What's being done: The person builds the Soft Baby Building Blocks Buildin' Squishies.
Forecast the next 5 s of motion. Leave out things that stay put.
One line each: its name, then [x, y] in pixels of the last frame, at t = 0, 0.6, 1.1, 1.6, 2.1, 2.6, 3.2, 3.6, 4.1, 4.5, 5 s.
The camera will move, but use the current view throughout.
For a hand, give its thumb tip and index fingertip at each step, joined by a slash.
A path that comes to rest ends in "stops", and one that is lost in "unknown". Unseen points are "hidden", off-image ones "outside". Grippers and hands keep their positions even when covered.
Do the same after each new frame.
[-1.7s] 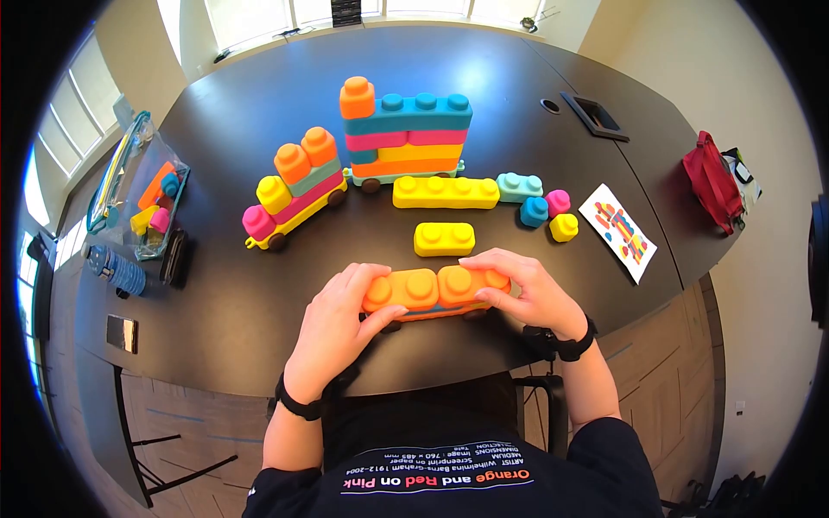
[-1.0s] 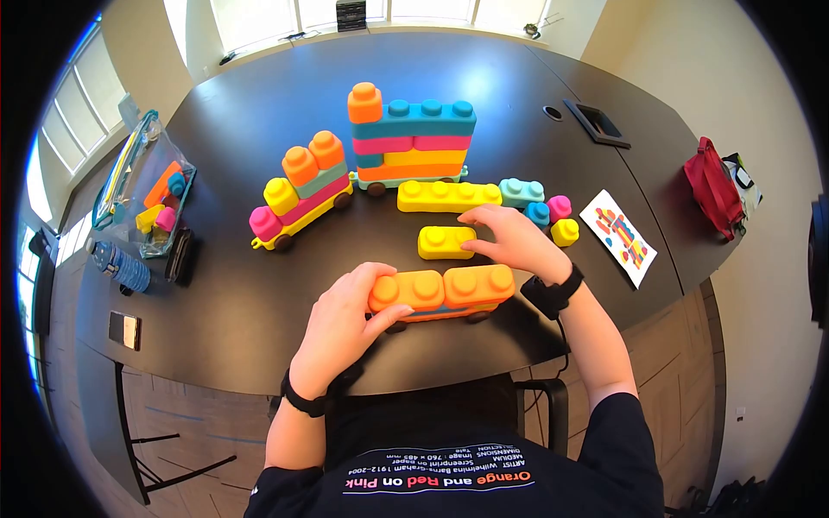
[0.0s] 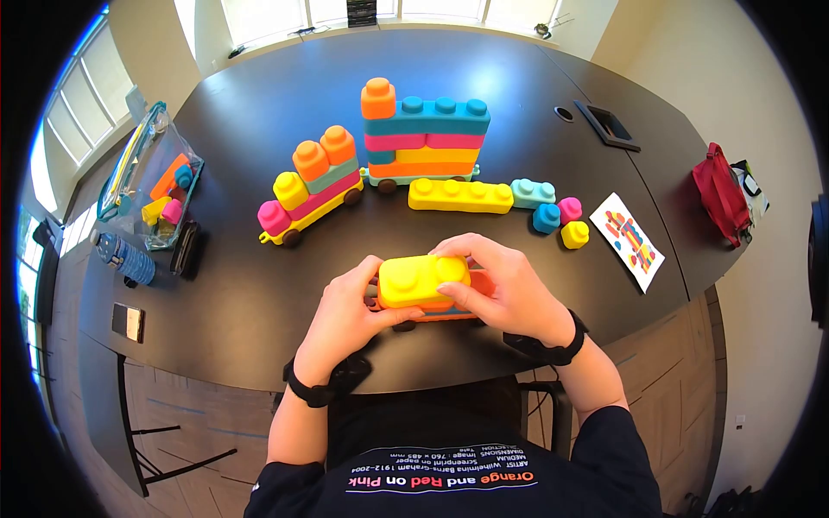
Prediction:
orange wheeled block wagon: [440, 308] [433, 308] [430, 305] [447, 293] [447, 293] [445, 297] stops
yellow two-stud block: [424, 280] [416, 279] [410, 277] [412, 273] [412, 270] stops
yellow single-stud block: [575, 234] [575, 234] [575, 234] [572, 233] [565, 225] [473, 265] stops
blue single-stud block: [545, 219] [545, 219] [545, 219] [545, 219] [545, 219] [545, 219] [546, 218] [543, 202] [507, 262] stops
left hand: [416, 309]/[394, 275] [421, 306]/[390, 272] [416, 299]/[396, 251] [416, 290]/[400, 247] stops
right hand: [441, 284]/[441, 253] [430, 289]/[425, 254] [428, 287]/[421, 249] [565, 225]/[574, 208] [566, 233]/[573, 206] [482, 280]/[463, 239] [544, 213]/[552, 198] [550, 206]/[558, 192] [503, 270]/[506, 239] stops

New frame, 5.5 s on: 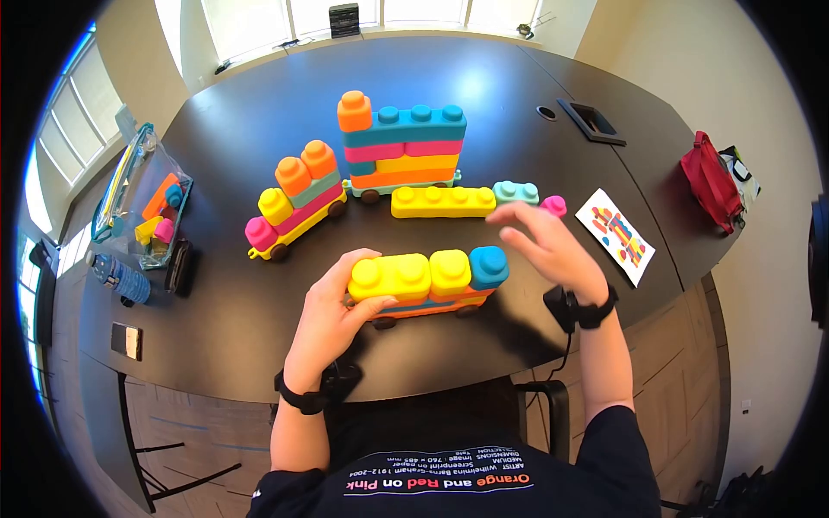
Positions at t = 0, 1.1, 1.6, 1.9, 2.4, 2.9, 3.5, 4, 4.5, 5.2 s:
yellow two-stud block: [390, 278] [396, 291] [396, 292] [397, 292] [402, 291] stops
yellow single-stud block: [449, 271] [452, 285] [449, 289] [449, 288] [450, 288] [452, 288] [452, 285] [452, 281] [454, 284] [452, 288]
blue single-stud block: [488, 267] [486, 283] stops
long yellow four-stud block: [443, 202] [428, 254] [429, 263] [429, 262] [431, 261] [432, 261] [427, 273] stops
mint two-stud block: [516, 194] [516, 194] [516, 194] [516, 194] [516, 194] [507, 192] [424, 251] [432, 244] [439, 245] [439, 246]
pink single-stud block: [553, 207] [553, 207] [553, 207] [553, 207] [553, 207] [553, 207] [553, 207] [553, 207] [553, 207] [527, 209]
left hand: [391, 294]/[375, 254] [369, 289]/[349, 224] [362, 275]/[354, 243] [365, 275]/[354, 242] [382, 281]/[369, 237] stops
right hand: [497, 236]/[494, 218] [489, 262]/[481, 224] [485, 276]/[475, 235] [483, 275]/[473, 231] [526, 186]/[526, 163] [514, 193]/[511, 174] [455, 260]/[431, 219] [460, 249]/[435, 213] [528, 184]/[521, 153] [534, 228]/[531, 179]

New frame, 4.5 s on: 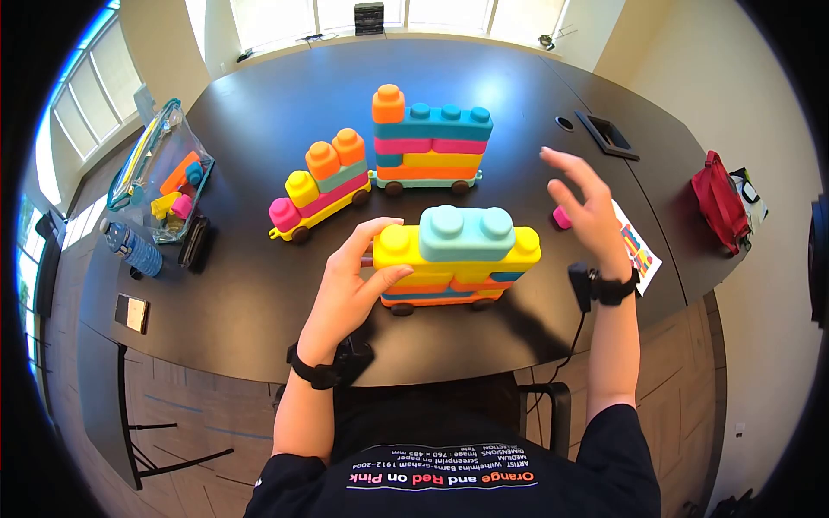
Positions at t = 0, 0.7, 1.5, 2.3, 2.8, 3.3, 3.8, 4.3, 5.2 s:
orange wheeled block wagon: [442, 297] [443, 297] [444, 296] [535, 205] [519, 204] [515, 207] stops
yellow two-stud block: [425, 278] [424, 281] [427, 279] [527, 176] [513, 179] stops
yellow single-stud block: [473, 276] [471, 278] [472, 278] [563, 197] [547, 196] stops
blue single-stud block: [506, 276] [505, 277] [506, 275] [592, 208] [573, 205] stops
long yellow four-stud block: [455, 263] [454, 265] [456, 266] [562, 169] [545, 171] stops
mint two-stud block: [466, 233] [466, 233] [469, 236] [582, 146] [560, 147] stops
pink single-stud block: [562, 218] [549, 204] [534, 236] [621, 177] [598, 174] [594, 180] stops
left hand: [411, 265]/[397, 219] [408, 267]/[397, 222] [410, 266]/[399, 217] [303, 206]/[290, 157] [302, 204]/[296, 169] [305, 214]/[296, 179] [304, 215]/[296, 178] [108, 313]/[82, 325] [100, 392]/[89, 422]
right hand: [549, 185]/[544, 157] [553, 225]/[552, 179] [503, 273]/[509, 210] [577, 206]/[589, 184] [558, 204]/[569, 183] [554, 210]/[565, 189] [555, 211]/[568, 188] [706, 266]/[718, 257] [742, 324]/[755, 327]

